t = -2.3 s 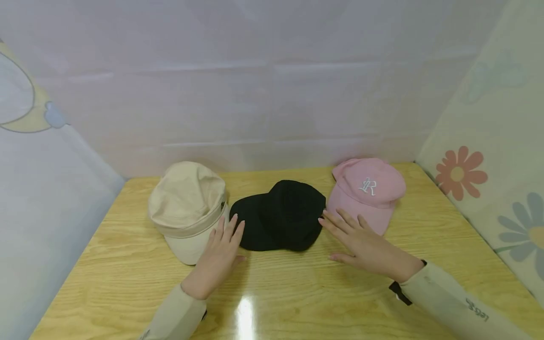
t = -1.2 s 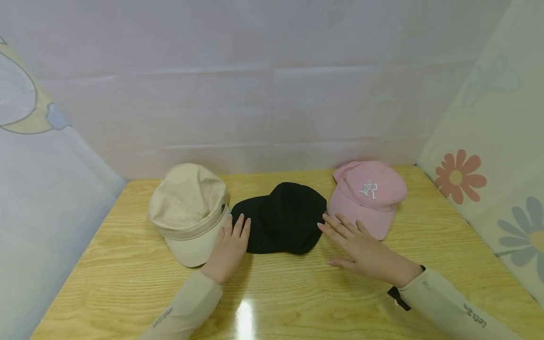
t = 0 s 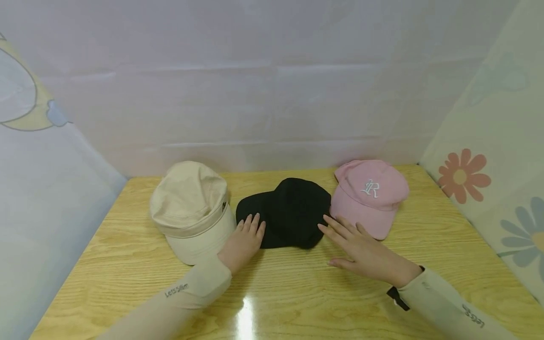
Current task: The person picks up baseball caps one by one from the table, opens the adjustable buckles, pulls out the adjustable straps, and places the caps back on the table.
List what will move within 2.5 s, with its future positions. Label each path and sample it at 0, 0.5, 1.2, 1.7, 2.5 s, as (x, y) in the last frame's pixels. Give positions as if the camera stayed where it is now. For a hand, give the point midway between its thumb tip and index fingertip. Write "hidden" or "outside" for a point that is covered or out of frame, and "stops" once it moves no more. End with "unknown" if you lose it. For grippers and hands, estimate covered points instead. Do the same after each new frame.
black baseball cap: (288, 214) (290, 212) (291, 212) (289, 196) (282, 184)
left hand: (263, 233) (265, 234) (266, 230) (259, 217) (243, 212)

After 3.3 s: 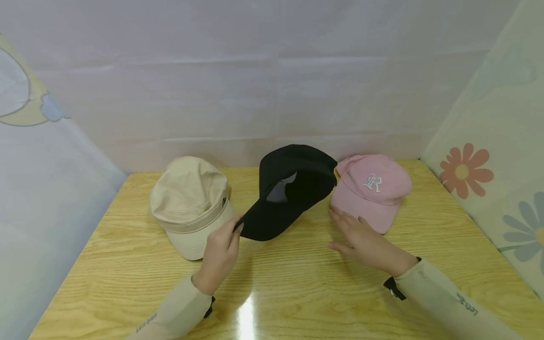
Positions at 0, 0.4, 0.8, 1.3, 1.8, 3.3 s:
black baseball cap: (290, 187) (295, 186) (301, 189) (313, 194) (320, 192) (325, 197)
left hand: (249, 223) (249, 227) (253, 233) (259, 240) (270, 245) (281, 237)
right hand: (336, 229) (338, 222) (342, 208) (350, 206) (363, 198) (383, 164)

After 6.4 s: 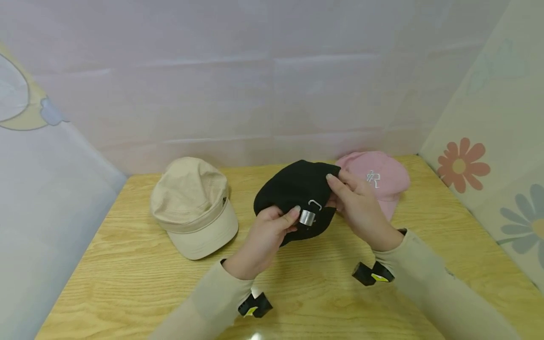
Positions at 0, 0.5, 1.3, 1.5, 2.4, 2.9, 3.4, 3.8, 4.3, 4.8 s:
black baseball cap: (297, 196) (312, 190) (310, 189) (310, 189) (307, 193) (309, 190) (306, 192) (307, 190) (304, 194) (303, 194)
left hand: (308, 215) (286, 205) (310, 210) (309, 209) (308, 219) (307, 216) (307, 218) (307, 219) (306, 224) (305, 224)
right hand: (329, 177) (335, 180) (328, 190) (327, 191) (329, 197) (328, 195) (327, 200) (328, 201) stops

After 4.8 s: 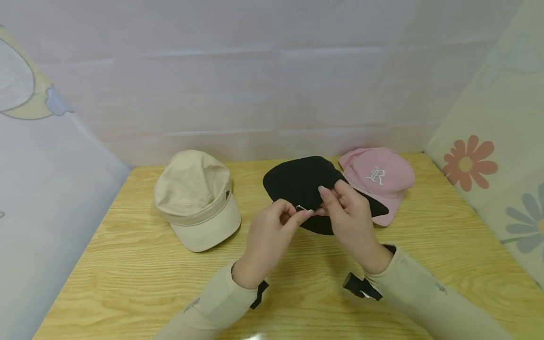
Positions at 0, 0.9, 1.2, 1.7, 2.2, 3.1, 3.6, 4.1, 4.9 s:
right hand: (330, 199) (327, 196) (328, 196) (329, 200) (327, 196) (328, 198) (329, 199) (331, 198) (329, 188)

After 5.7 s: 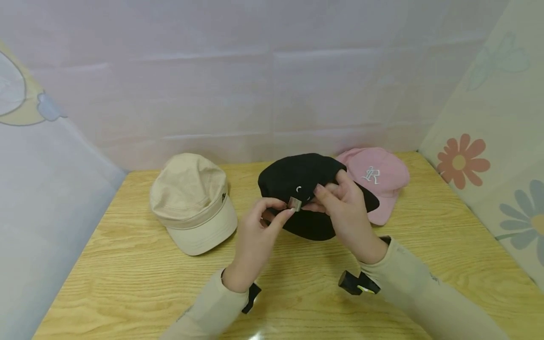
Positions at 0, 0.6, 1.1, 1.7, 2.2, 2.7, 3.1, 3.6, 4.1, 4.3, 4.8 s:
black baseball cap: (304, 190) (305, 191) (301, 197) (298, 199) (298, 198) (299, 199) (294, 200) (286, 212) (283, 222) (282, 222) (287, 222)
left hand: (297, 211) (301, 210) (302, 215) (301, 220) (300, 220) (298, 214) (283, 195) (281, 181) (288, 184) (290, 186) (291, 178)
right hand: (319, 183) (319, 183) (318, 193) (316, 187) (313, 187) (316, 184) (314, 180) (313, 197) (309, 190) (311, 191) (319, 187)

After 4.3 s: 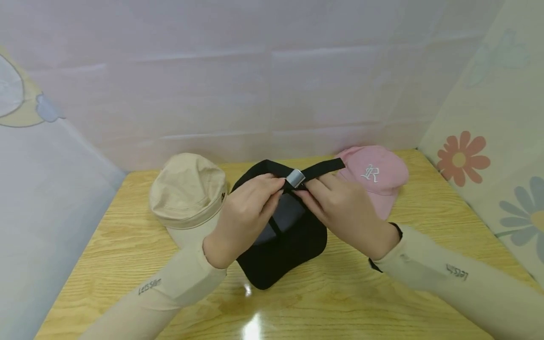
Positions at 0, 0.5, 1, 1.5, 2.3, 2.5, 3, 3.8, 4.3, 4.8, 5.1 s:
black baseball cap: (280, 222) (285, 222) (283, 220) (285, 219) (286, 227) (286, 227) (288, 223) (289, 217) stops
left hand: (288, 186) (289, 178) (290, 179) (291, 180) (287, 185) (287, 186) (285, 182) (279, 172) (276, 173) stops
right hand: (309, 191) (317, 187) (321, 190) (324, 193) (326, 196) (327, 196) (331, 195) (337, 190) stops

